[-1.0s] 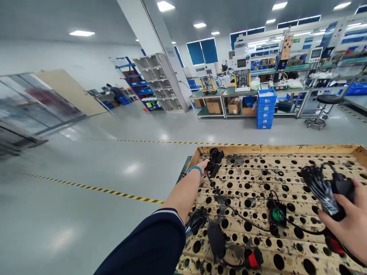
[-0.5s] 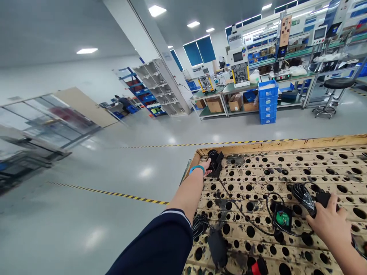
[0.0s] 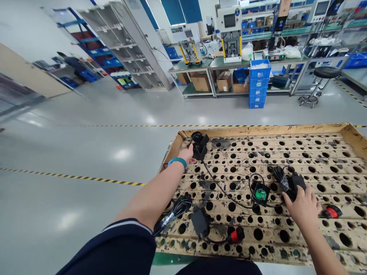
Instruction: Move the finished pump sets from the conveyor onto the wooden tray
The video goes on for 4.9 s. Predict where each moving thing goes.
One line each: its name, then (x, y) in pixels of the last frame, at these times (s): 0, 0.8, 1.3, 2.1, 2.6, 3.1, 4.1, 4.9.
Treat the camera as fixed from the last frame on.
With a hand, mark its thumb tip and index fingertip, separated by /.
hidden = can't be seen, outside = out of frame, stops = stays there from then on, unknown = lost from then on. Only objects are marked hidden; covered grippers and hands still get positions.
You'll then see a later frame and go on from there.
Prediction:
black pump set with adapter and coiled cable: (290, 183) (292, 182) (272, 193) (231, 195) (239, 191) (234, 192) (240, 205) (240, 206)

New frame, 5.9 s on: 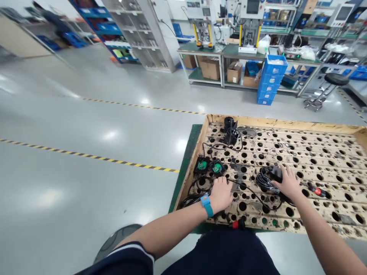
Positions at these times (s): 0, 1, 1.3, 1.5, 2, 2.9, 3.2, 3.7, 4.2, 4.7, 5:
black pump set with adapter and coiled cable: (272, 179) (262, 190) (260, 193) (260, 182) (246, 206) (240, 190) (240, 187) (244, 201) (243, 201) (246, 204) (251, 206)
black pump set with adapter and coiled cable: (208, 195) (215, 196) (215, 196) (215, 196) (215, 196) (215, 193) (214, 193) (218, 194) (216, 192) (220, 193) (220, 193)
left hand: (232, 196)/(229, 187) (223, 173)/(223, 156) (223, 176)/(224, 156) (219, 176)/(222, 157) (217, 177)/(221, 158) (228, 206)/(226, 189) (227, 199)/(222, 181) (227, 204)/(223, 186) (229, 203)/(226, 184) (236, 169)/(233, 162) (251, 228)/(258, 200)
right hand: (273, 179)/(280, 166) (264, 208)/(263, 178) (262, 208)/(260, 182) (264, 201)/(256, 168) (247, 217)/(239, 195) (237, 199)/(247, 189) (236, 193)/(246, 191) (260, 223)/(260, 224) (248, 241)/(246, 233) (260, 241)/(261, 240) (252, 235)/(251, 237)

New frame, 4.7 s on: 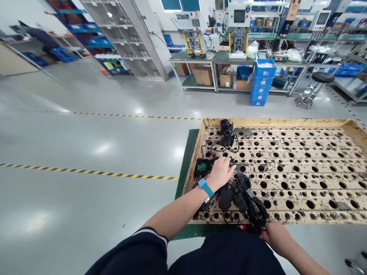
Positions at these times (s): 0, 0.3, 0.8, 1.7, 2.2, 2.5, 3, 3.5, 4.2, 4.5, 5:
black pump set with adapter and coiled cable: (248, 200) (252, 202) (252, 199) (251, 195) (248, 193) (248, 193) (248, 193) (248, 193) (244, 190) (242, 189) (239, 192)
black pump set with adapter and coiled cable: (221, 197) (221, 197) (221, 197) (220, 190) (220, 190) (219, 191) (217, 192) (203, 193) (205, 195) stops
left hand: (235, 167)/(232, 161) (254, 222)/(259, 195) (253, 214)/(262, 200) (235, 220)/(232, 223) (236, 220)/(235, 220) (229, 219)/(229, 213) (204, 204)/(205, 200) (196, 205)/(194, 195) (232, 225)/(232, 216) (221, 209)/(221, 197) (218, 214)/(224, 196)
right hand: (264, 235)/(265, 234) (255, 230)/(255, 233) unknown

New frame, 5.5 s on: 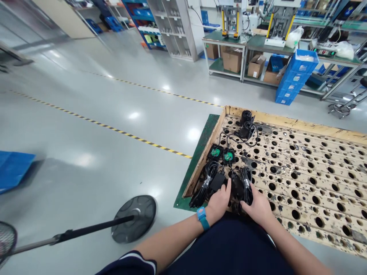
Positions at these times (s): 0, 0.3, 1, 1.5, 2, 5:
black pump set with adapter and coiled cable: (243, 186) (239, 182) (242, 185) (243, 189) (240, 175) (237, 174)
left hand: (223, 194)/(230, 180) (228, 189)/(232, 175) (259, 202)/(251, 192) (250, 156)/(248, 147) (228, 118)/(228, 116) (232, 134)/(227, 128)
right hand: (244, 201)/(250, 183) (232, 198)/(244, 180) (264, 210)/(258, 207) (260, 152)/(260, 148) (240, 129)/(246, 121) (239, 128)/(246, 117)

